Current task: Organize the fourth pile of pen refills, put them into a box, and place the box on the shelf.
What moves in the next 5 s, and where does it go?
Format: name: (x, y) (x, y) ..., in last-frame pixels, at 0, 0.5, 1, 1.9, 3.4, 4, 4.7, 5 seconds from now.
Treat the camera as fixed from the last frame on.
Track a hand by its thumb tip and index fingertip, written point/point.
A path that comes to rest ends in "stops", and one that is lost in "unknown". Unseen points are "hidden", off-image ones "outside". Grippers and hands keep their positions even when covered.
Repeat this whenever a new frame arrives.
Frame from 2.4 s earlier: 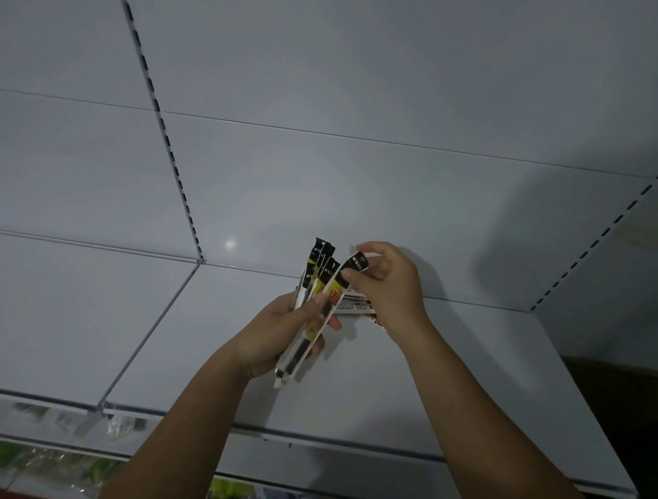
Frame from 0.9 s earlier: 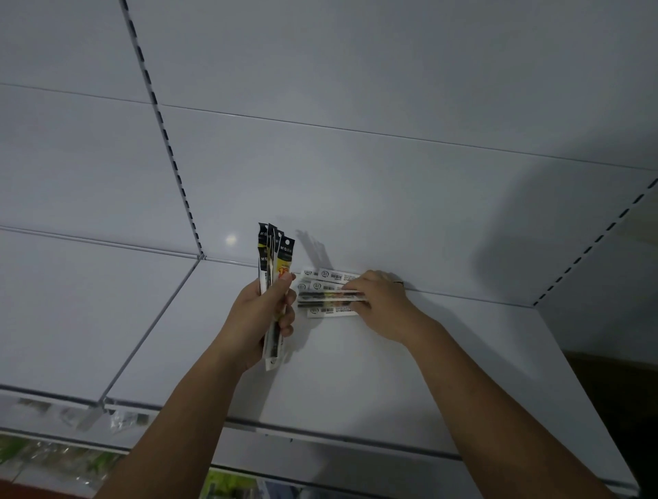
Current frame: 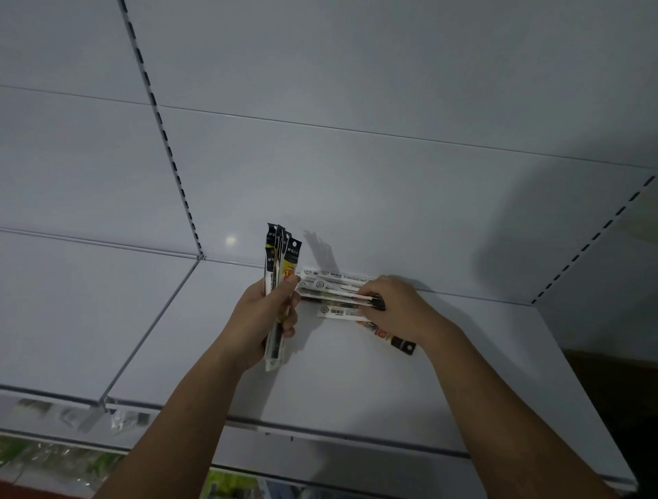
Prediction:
bunch of packaged pen refills: (279, 296) (282, 294) (276, 294) (281, 297) (264, 285) stops
bunch of packaged pen refills: (350, 303) (346, 304) (346, 304) (357, 332) (330, 331) (333, 318) (334, 315) (343, 300)
left hand: (297, 276)/(296, 286) (301, 276)/(303, 287) (295, 274)/(293, 289) (299, 278)/(296, 291) (285, 269)/(286, 275) stops
right hand: (359, 308)/(353, 301) (326, 319)/(336, 289) (337, 309)/(339, 302) (339, 318)/(346, 292) (340, 336)/(341, 310) (349, 328)/(352, 320) (330, 328)/(341, 321) (335, 320)/(350, 312)

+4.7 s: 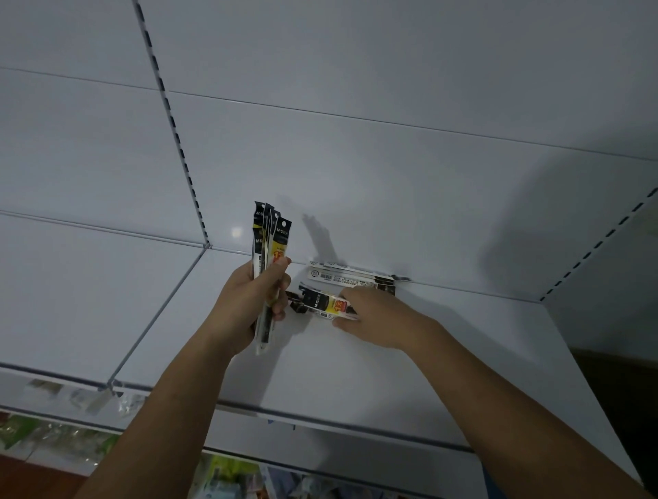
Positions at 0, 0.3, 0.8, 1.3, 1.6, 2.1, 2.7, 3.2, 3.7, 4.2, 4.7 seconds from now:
bunch of packaged pen refills: (267, 275) (270, 276) (279, 280) (289, 287) (288, 306) (278, 295) (285, 288) (191, 328) outside outside outside
bunch of packaged pen refills: (339, 307) (348, 292) (372, 295) (385, 292) (366, 297) (351, 300) (363, 288) (282, 302) outside outside outside
left hand: (287, 258)/(290, 264) (289, 259)/(292, 265) (299, 262)/(301, 269) (312, 273)/(311, 279) (311, 289)/(308, 294) (298, 278)/(299, 285) (307, 271)/(304, 285) (214, 301)/(217, 307) outside outside outside
right hand: (334, 320)/(346, 313) (340, 312)/(355, 304) (352, 292)/(356, 298) (366, 283)/(369, 296) (346, 322)/(368, 310) (349, 312)/(358, 313) (336, 284)/(333, 289) (246, 310)/(278, 316) outside outside outside

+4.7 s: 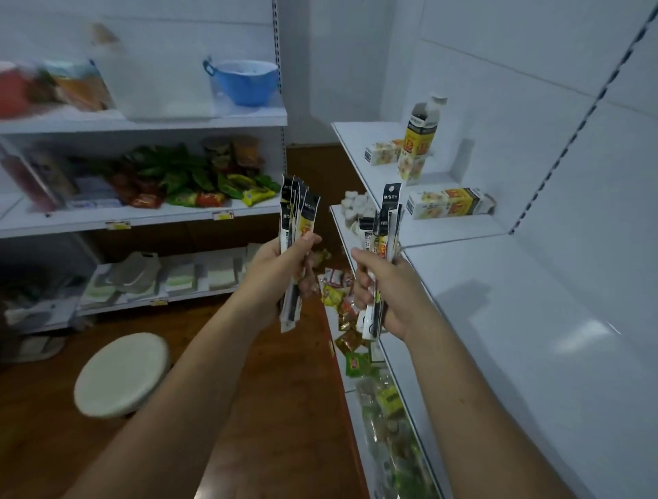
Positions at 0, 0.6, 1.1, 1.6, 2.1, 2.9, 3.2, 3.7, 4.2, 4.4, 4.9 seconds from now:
bunch of packaged pen refills: (294, 251) (270, 156) (304, 124) (341, 108) (363, 112) (386, 130) (385, 129) (382, 115) (406, 119) stops
bunch of packaged pen refills: (378, 261) (322, 163) (345, 132) (365, 119) (378, 124) (393, 135) (397, 142) (422, 135) (450, 95) (455, 80) (456, 67)
left hand: (312, 234)/(320, 245) (282, 141)/(290, 152) (315, 114)/(319, 125) (353, 106)/(347, 115) (372, 108)/(370, 120) (395, 132)/(395, 137) (396, 128)/(390, 142) (394, 118)/(396, 119) (415, 126)/(425, 121) (415, 127)/(423, 126) (414, 126)/(423, 126)
right hand: (349, 252)/(362, 272) (303, 156)/(309, 167) (333, 127)/(335, 136) (354, 115)/(353, 121) (372, 119)/(368, 125) (392, 137)/(382, 128) (393, 135)/(390, 134) (418, 127)/(420, 125) (447, 85)/(448, 88) (454, 70)/(457, 70) (451, 62)/(451, 64)

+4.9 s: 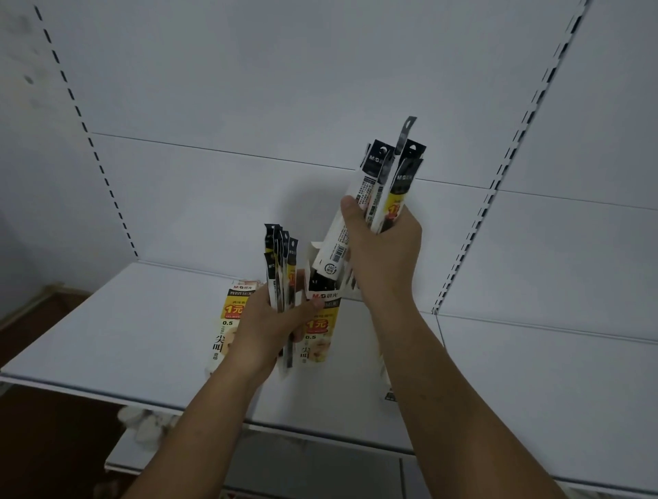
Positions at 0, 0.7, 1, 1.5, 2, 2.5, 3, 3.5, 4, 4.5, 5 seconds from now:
bunch of packaged pen refills: (372, 208) (369, 214) (358, 225) (350, 224) (358, 225) (351, 223) (365, 223) (360, 219) (348, 229) (351, 234) (344, 235)
right hand: (348, 200)/(354, 204) (346, 214)/(356, 218) (330, 226)/(345, 237) (322, 229)/(337, 232) (331, 228)/(346, 238) (326, 231)/(342, 233) (335, 231)/(347, 224) (332, 230)/(344, 229) (319, 241)/(350, 252) (322, 249)/(343, 260) (320, 252)/(345, 261)

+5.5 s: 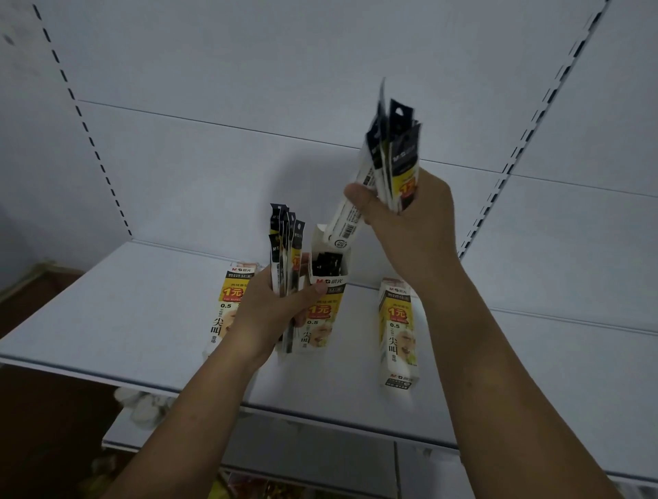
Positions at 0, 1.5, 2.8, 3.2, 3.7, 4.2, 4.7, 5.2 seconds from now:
bunch of packaged pen refills: (386, 175) (378, 196) (379, 204) (370, 224) (371, 223) (385, 204) (397, 213) (369, 213)
right hand: (353, 186)/(367, 197) (350, 202)/(368, 214) (349, 210)/(366, 218) (342, 225)/(359, 226) (345, 222)/(359, 227) (347, 204)/(360, 201) (359, 213)/(365, 217) (336, 223)/(357, 229)

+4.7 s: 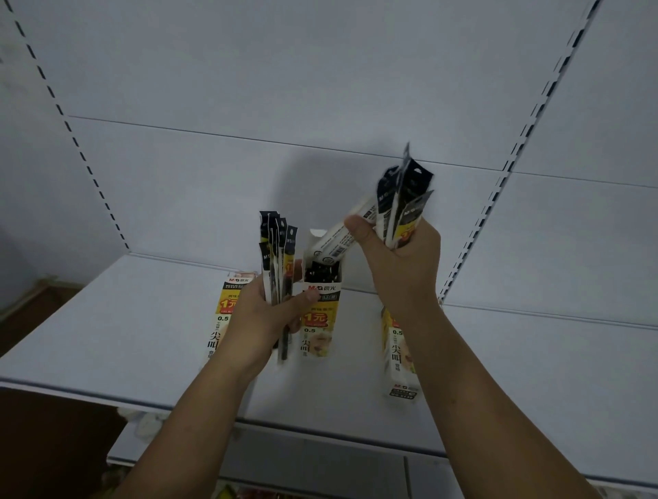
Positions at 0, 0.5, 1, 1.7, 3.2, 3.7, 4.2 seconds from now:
bunch of packaged pen refills: (393, 218) (363, 220) (363, 223) (336, 225) (320, 243) (347, 228) (392, 251)
left hand: (315, 293)/(315, 276) (320, 294)/(314, 277) (321, 297)/(321, 283) (318, 298)/(313, 284) (317, 300)/(312, 294) (319, 296)/(312, 288) (319, 297)/(314, 287)
right hand: (353, 220)/(361, 224) (330, 232)/(351, 237) (330, 238)/(343, 249) (327, 252)/(342, 261) (330, 277)/(340, 270) (329, 261)/(339, 258) (373, 241)/(356, 243)

